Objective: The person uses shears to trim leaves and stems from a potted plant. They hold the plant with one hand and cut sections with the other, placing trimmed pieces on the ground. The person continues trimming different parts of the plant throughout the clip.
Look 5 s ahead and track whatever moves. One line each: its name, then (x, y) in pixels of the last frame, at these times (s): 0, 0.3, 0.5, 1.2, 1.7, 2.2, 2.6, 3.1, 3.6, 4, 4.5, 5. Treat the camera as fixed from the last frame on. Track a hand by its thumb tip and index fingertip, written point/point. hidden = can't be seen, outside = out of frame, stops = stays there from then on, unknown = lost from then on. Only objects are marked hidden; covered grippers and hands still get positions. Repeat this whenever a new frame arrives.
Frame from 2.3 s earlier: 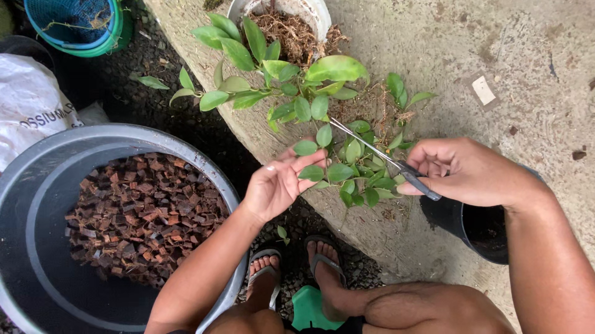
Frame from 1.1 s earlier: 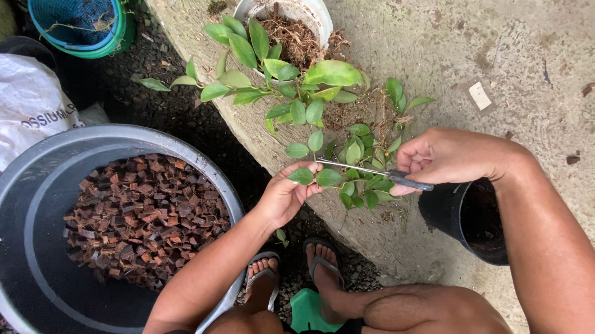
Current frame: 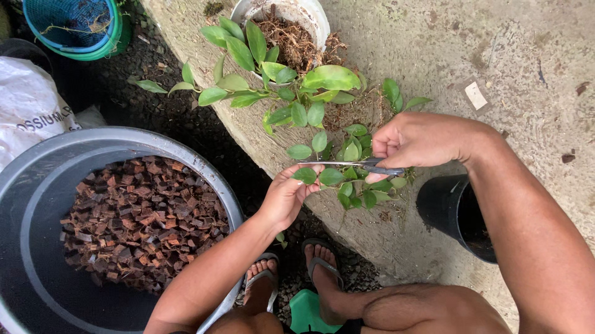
metal scissors with dark handles: (361, 164) (362, 164) (357, 162) (351, 161) (390, 150) (405, 139) (395, 144) (384, 150) (366, 159) (355, 151) (359, 155) (359, 156)
small two-leaf cutting: (318, 175) (320, 175) (321, 172) (321, 172) (343, 172) (316, 178) stops
small two-leaf cutting: (310, 147) (310, 147) (310, 147) (310, 147) (310, 147) (310, 147) (313, 140) (295, 143) (298, 148) (298, 148) (292, 148) (275, 137)
left hand: (311, 172)/(319, 167) (310, 173)/(320, 165) (314, 168)/(322, 164) (311, 171)/(320, 161) (348, 177)/(352, 159) (289, 139)/(289, 129) (288, 133)/(312, 125) (289, 138)/(294, 127) (299, 145)/(297, 128) (301, 148)/(298, 130) (296, 147)/(292, 122) (276, 141)/(281, 119)
right hand: (366, 182)/(392, 172) (368, 181)/(396, 172) (361, 182)/(389, 172) (356, 181)/(385, 169) (401, 176)/(431, 171) (412, 167)/(424, 163) (404, 170)/(416, 165) (394, 174)/(401, 168) (377, 182)/(385, 175) (364, 173)/(379, 169) (369, 177)/(384, 171) (370, 178)/(380, 173)

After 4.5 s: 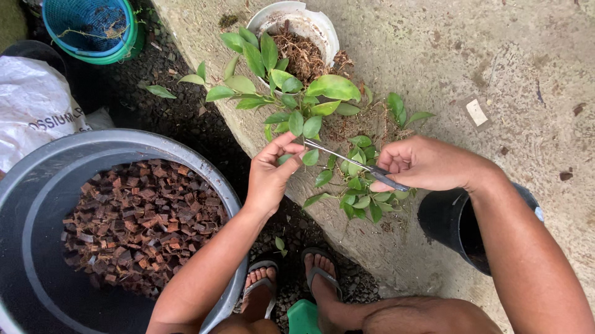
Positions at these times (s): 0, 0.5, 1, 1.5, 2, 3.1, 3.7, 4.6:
metal scissors with dark handles: (364, 167) (365, 168) (361, 166) (346, 154) (347, 150) (344, 147) (346, 146) (362, 147)
small two-leaf cutting: (302, 158) (286, 147) (301, 157) (302, 158) (301, 159) (303, 158) (304, 157) (322, 171)
left hand: (303, 156)/(299, 133) (284, 150)/(289, 129) (299, 157)/(293, 143) (302, 158)/(295, 147) (292, 150)/(300, 147) (297, 152)/(304, 148) (297, 152)/(304, 149) (316, 166)/(320, 163)
right hand: (374, 189)/(388, 184) (375, 190)/(384, 185) (372, 186)/(386, 183) (355, 173)/(374, 168) (357, 166)/(373, 162) (353, 165)/(375, 157) (356, 164)/(377, 156) (367, 168)/(398, 162)

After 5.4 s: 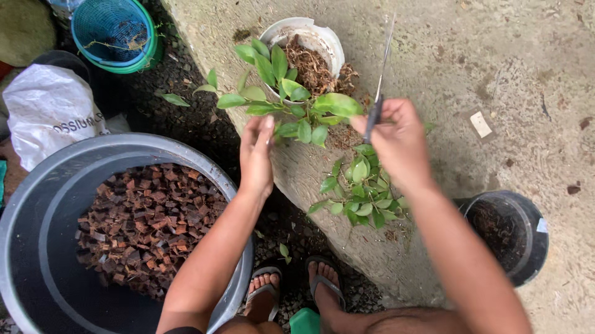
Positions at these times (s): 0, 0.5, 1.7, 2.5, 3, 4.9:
metal scissors with dark handles: (377, 97) (350, 113) (367, 106) (402, 90) (290, 61) hidden
leafy plant in white pot: (299, 72) (303, 75) (299, 75) (300, 76) (303, 81) (299, 110)
large leafy stem cutting: (242, 97) (271, 116) (262, 115) (264, 85) (269, 87) hidden
left hand: (268, 123)/(261, 113) (285, 127)/(271, 104) (273, 126)/(267, 103) (273, 96)/(271, 91) (282, 105)/(282, 94) (276, 134)/(265, 128)
right hand: (354, 120)/(373, 111) (315, 133)/(333, 123) (338, 126)/(348, 116) (356, 111)/(394, 92) (297, 84)/(314, 45) unknown

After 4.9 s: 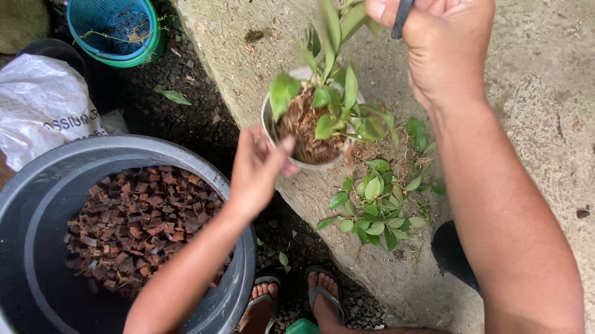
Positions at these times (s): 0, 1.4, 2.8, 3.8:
metal scissors with dark handles: hidden (385, 58) (381, 121) (413, 128)
leafy plant in white pot: (313, 118) (311, 130) (311, 130) (308, 136)
left hand: (287, 142)/(274, 133) (298, 131)/(297, 117) (306, 140)/(308, 124) (314, 150)/(311, 129)

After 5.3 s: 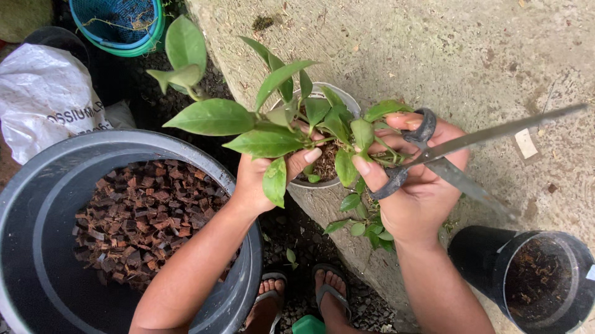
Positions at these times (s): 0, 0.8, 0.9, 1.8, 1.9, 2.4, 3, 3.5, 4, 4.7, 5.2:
metal scissors with dark handles: (430, 154) (342, 242) (339, 231) (335, 185) (333, 183) (332, 167) (335, 163) (339, 160) (341, 158) (346, 156) (356, 233)
large leafy stem cutting: (251, 116) (299, 86) (296, 84) (286, 79) (288, 78) (288, 77) (281, 81) (291, 77) (297, 84) (281, 83) (259, 68)
left hand: (315, 154)/(313, 135) (304, 134)/(300, 112) (300, 133)/(296, 110) (298, 134)/(295, 110) (298, 132)/(296, 110) (301, 124)/(298, 112) (298, 129)/(298, 104) (302, 126)/(297, 101) (303, 128)/(305, 106) (299, 126)/(302, 108) (292, 122)/(292, 96)
right hand: (364, 159)/(415, 129) (349, 277)/(347, 273) (346, 264)/(344, 262) (339, 213)/(335, 214) (336, 210)/(335, 211) (333, 199)/(338, 196) (337, 191)/(340, 190) (340, 187)/(344, 186) (344, 184)/(348, 184) (347, 184)/(354, 186) (367, 270)/(364, 262)

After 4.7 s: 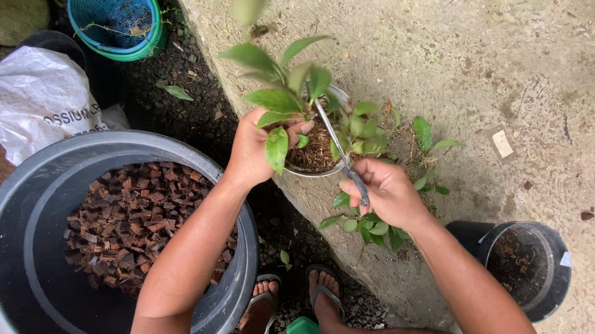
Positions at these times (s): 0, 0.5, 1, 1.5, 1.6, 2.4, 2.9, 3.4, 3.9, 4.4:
metal scissors with dark handles: (342, 158) (354, 231) (416, 279) (504, 253) (506, 252) (538, 262) (540, 265) (547, 267) (533, 259) (531, 252)
large leafy stem cutting: (281, 88) (262, 74) (318, 145) (393, 233) (395, 235) (415, 217) (427, 210) (414, 180) (416, 197) (415, 250)
left hand: (298, 129)/(300, 112) (292, 124)/(292, 100) (351, 193)/(350, 195) (384, 258)/(385, 256) (385, 260)/(388, 256) (403, 251)/(423, 241) (413, 260)/(431, 249) (395, 217)/(408, 204) (412, 224)/(414, 222) (415, 259)/(423, 242)
right hand: (344, 185)/(350, 187) (365, 266)/(362, 259) (418, 321)/(418, 305) (493, 297)/(463, 275) (496, 296)/(467, 272) (531, 300)/(491, 272) (537, 317)/(486, 272) (544, 313)/(496, 273) (519, 295)/(488, 267) (515, 290)/(484, 264)

